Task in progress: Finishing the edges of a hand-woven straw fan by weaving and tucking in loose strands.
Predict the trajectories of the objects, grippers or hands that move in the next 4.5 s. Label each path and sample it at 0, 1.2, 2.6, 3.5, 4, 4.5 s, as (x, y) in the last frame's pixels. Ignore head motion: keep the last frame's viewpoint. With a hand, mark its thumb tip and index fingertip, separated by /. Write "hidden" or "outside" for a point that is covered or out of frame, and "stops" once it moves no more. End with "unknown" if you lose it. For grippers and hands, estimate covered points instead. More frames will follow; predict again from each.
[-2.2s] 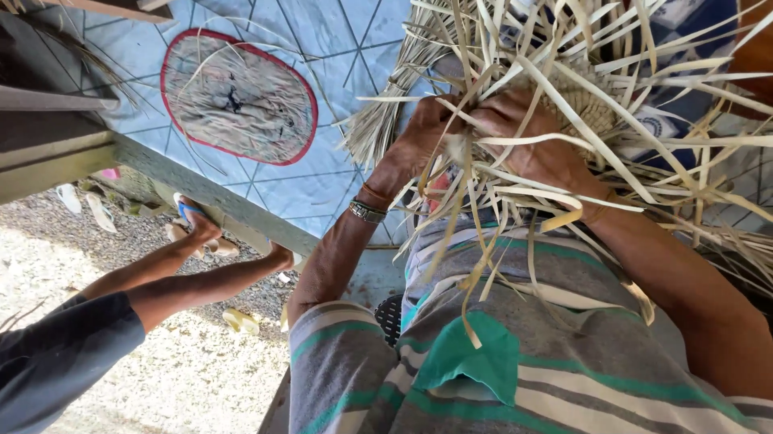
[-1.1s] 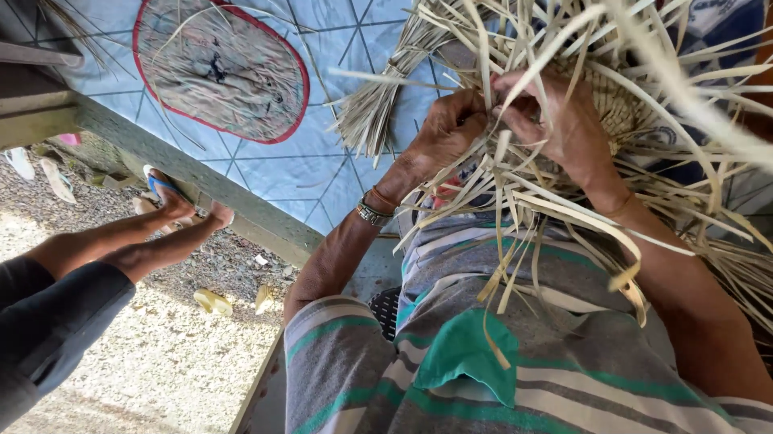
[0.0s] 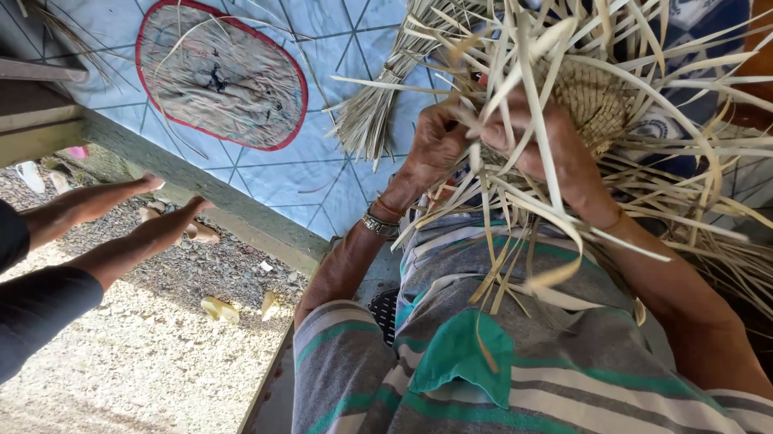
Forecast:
partly woven straw fan with loose strands: (568, 108) (622, 108) (601, 108) (593, 103) (578, 101) (571, 112)
left hand: (484, 113)/(491, 123) (507, 151)/(518, 154) (511, 102)/(509, 103) (480, 106)/(477, 122) (494, 114)/(473, 127) (472, 115)/(473, 119)
right hand: (492, 149)/(478, 137) (539, 150)/(540, 139) (512, 113)/(507, 95) (511, 108)/(513, 106) (512, 120)/(507, 108) (479, 118)/(474, 93)

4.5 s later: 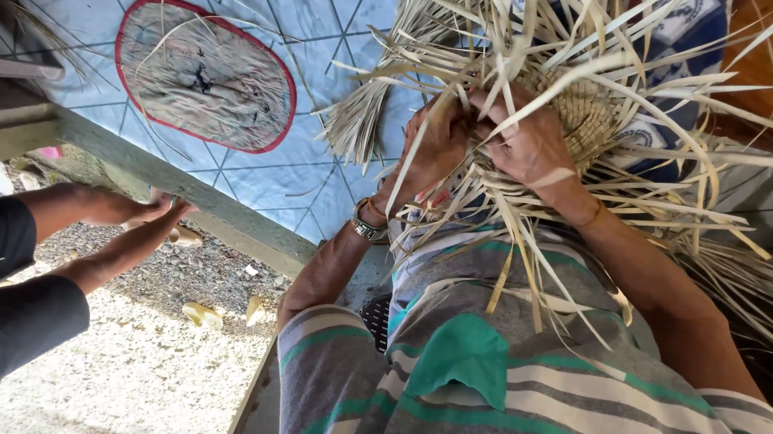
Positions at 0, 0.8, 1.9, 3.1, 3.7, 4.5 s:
partly woven straw fan with loose strands: (562, 121) (563, 117) (562, 116) (560, 118) (553, 122) (598, 126)
left hand: (464, 122)/(465, 126) (466, 119)/(475, 131) (477, 119)/(481, 126) (482, 106)/(477, 121) (470, 117)/(467, 123) (477, 119)/(480, 131)
right hand: (473, 125)/(468, 101) (487, 136)/(489, 135) (503, 158)/(510, 157) (463, 176)/(475, 167) (474, 175)/(469, 153) (521, 140)/(517, 112)

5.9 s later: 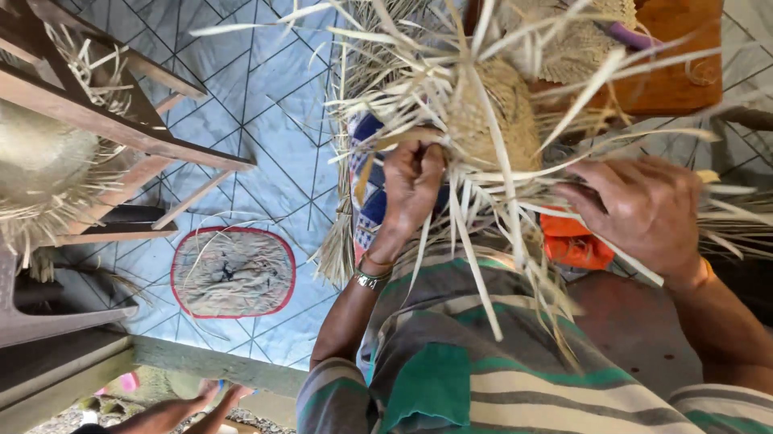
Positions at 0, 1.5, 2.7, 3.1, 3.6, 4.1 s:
partly woven straw fan with loose strands: (489, 121) (505, 163) (501, 156) (485, 153) (477, 155) (470, 159)
left hand: (435, 148)/(441, 154) (451, 190)/(454, 204) (443, 205)/(451, 202) (451, 216)/(448, 204) (433, 203)/(440, 202) (432, 201)/(439, 204)
right hand: (547, 188)/(570, 176) (458, 201)/(455, 192) (466, 219)/(458, 204) (441, 213)/(432, 193) (449, 214)/(438, 190) (453, 218)/(448, 205)

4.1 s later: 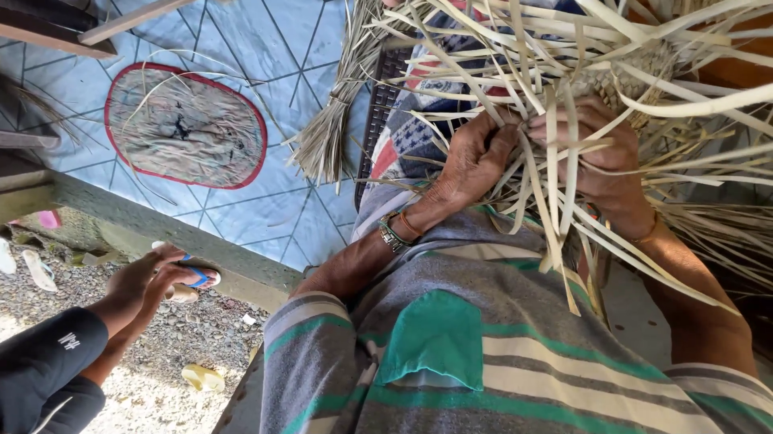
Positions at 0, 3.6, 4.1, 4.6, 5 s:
partly woven straw fan with loose strands: (604, 87) (574, 131) (585, 109) (568, 75) (566, 72)
left hand: (514, 126)/(520, 133) (539, 139)/(525, 145) (549, 113)/(548, 102) (551, 109)/(533, 111) (551, 110)/(533, 114)

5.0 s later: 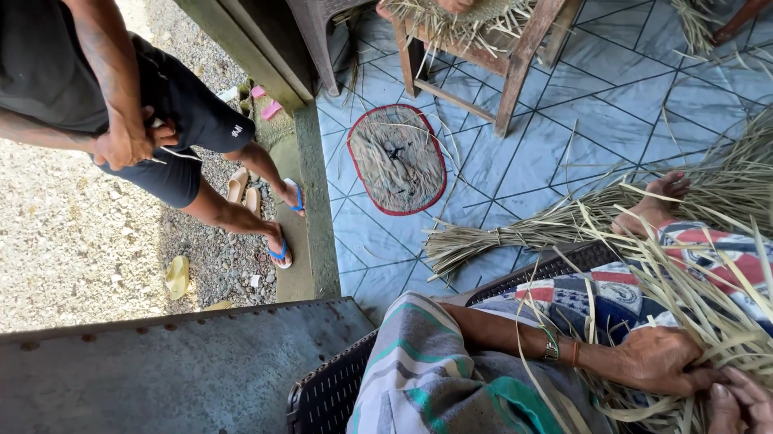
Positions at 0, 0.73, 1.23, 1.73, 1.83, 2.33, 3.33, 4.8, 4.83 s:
partly woven straw fan with loose strands: (743, 368) (745, 367) (747, 350) outside outside outside outside outside outside
left hand: (715, 376)/(687, 371) (701, 376)/(696, 369) (705, 363)/(691, 363) (726, 367)/(701, 365) (719, 366)/(695, 368) (734, 364)/(696, 361) (690, 354)/(698, 353) (708, 354)/(703, 361) (707, 354)/(704, 362)
right hand: (720, 382)/(728, 367) (712, 387)/(720, 369) (726, 376)/(731, 380) (753, 387)/(763, 385) (738, 387)/(754, 381) (716, 378)/(735, 358) (711, 356)/(724, 346) (711, 378)/(726, 371) (704, 377)/(723, 369)

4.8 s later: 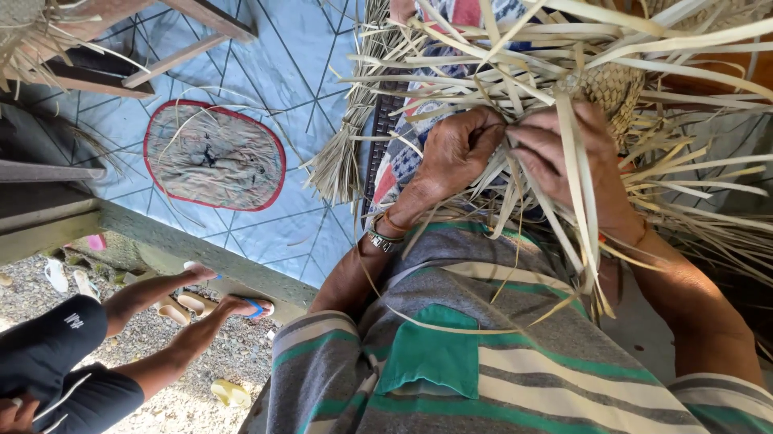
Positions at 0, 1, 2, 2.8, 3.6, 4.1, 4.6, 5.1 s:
partly woven straw fan with loose strands: (588, 102) (596, 104) (565, 122) (556, 93) (537, 92) (548, 93) (550, 94) (547, 88)
left hand: (495, 131)/(498, 142) (486, 131)/(504, 128) (499, 132)/(500, 143) (487, 130)/(490, 136) (483, 133)/(492, 128) (488, 116)/(484, 132) (497, 108)/(483, 136) (499, 108)/(474, 134)
right hand: (512, 150)/(516, 129) (522, 146)/(510, 134) (585, 72)/(586, 73) (518, 143)/(513, 114) (488, 94)/(493, 93) (505, 144)/(502, 133) (521, 145)/(522, 109) (517, 128)/(518, 111)

